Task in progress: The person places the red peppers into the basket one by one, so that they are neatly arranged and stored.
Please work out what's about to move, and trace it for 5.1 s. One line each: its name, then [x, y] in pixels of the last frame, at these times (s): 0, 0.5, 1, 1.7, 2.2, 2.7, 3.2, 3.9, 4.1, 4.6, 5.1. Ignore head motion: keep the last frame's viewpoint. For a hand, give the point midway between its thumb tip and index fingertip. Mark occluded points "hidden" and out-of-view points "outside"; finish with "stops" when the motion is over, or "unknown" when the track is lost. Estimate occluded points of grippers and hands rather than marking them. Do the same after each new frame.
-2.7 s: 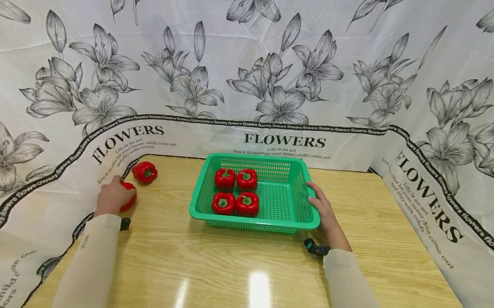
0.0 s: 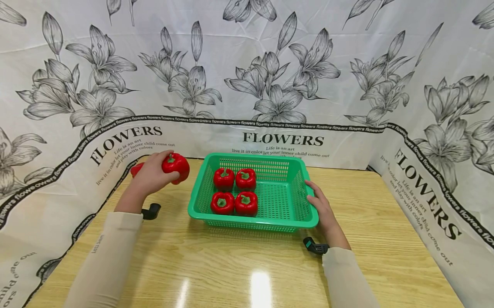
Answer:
red bell pepper: [176, 168] [188, 168] [197, 167] [217, 166] [229, 167] [240, 171] [253, 175] [265, 185] [269, 188] [274, 196] [276, 198]
left hand: [183, 162] [195, 160] [206, 160] [225, 160] [239, 163] [249, 166] [262, 172] [276, 183] [279, 186] [284, 193] [286, 196]

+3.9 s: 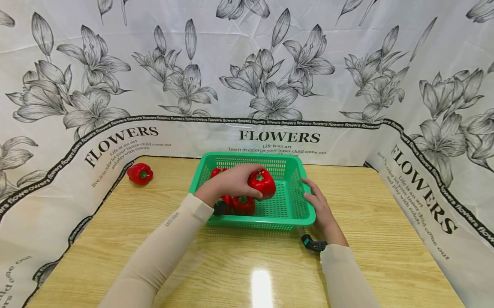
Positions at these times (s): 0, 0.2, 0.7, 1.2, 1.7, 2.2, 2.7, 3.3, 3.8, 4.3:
red bell pepper: [262, 184] [265, 187] [270, 194] [272, 196] [272, 203] stops
left hand: [272, 182] [276, 184] [281, 191] [283, 194] [282, 202] [284, 203] [285, 203] [285, 199] [278, 190] [266, 183]

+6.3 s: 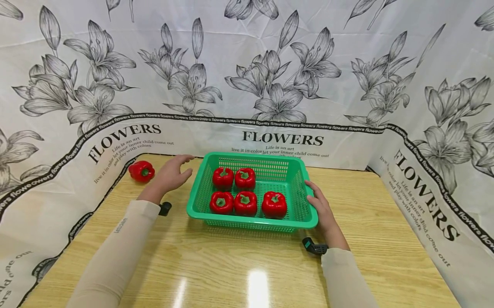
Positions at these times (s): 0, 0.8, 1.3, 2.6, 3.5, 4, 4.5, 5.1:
red bell pepper: [141, 172] [141, 172] [141, 172] [141, 168] [140, 168] [140, 171] [145, 172] [156, 169]
left hand: [201, 163] [186, 168] [178, 173] [163, 166] [160, 166] [156, 168] [159, 170] [170, 170]

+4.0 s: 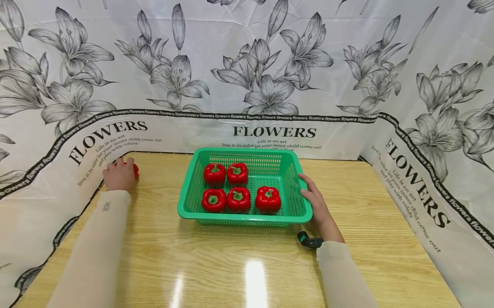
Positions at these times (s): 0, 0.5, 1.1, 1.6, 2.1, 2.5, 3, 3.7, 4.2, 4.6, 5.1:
red bell pepper: [126, 172] [131, 172] [143, 169] [154, 166] [162, 162] [167, 158] [176, 154] [192, 154] [204, 154] [213, 155] [226, 154]
left hand: [144, 167] [148, 170] [158, 169] [167, 164] [173, 158] [178, 154] [186, 150] [203, 149] [215, 150] [224, 152] [236, 152]

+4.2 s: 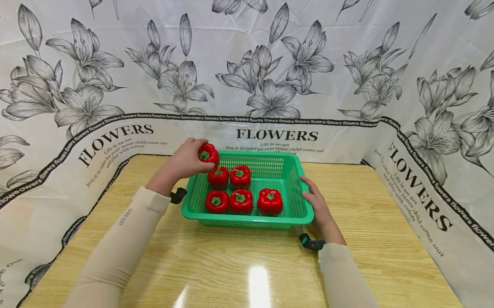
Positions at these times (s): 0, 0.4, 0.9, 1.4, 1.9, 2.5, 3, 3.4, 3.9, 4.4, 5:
red bell pepper: [207, 157] [216, 157] [228, 156] [239, 159] [248, 163] [255, 166] [262, 170] [264, 172] [264, 175] stops
left hand: [218, 153] [227, 154] [238, 154] [250, 156] [260, 161] [267, 163] [273, 167] [275, 168] [276, 174] stops

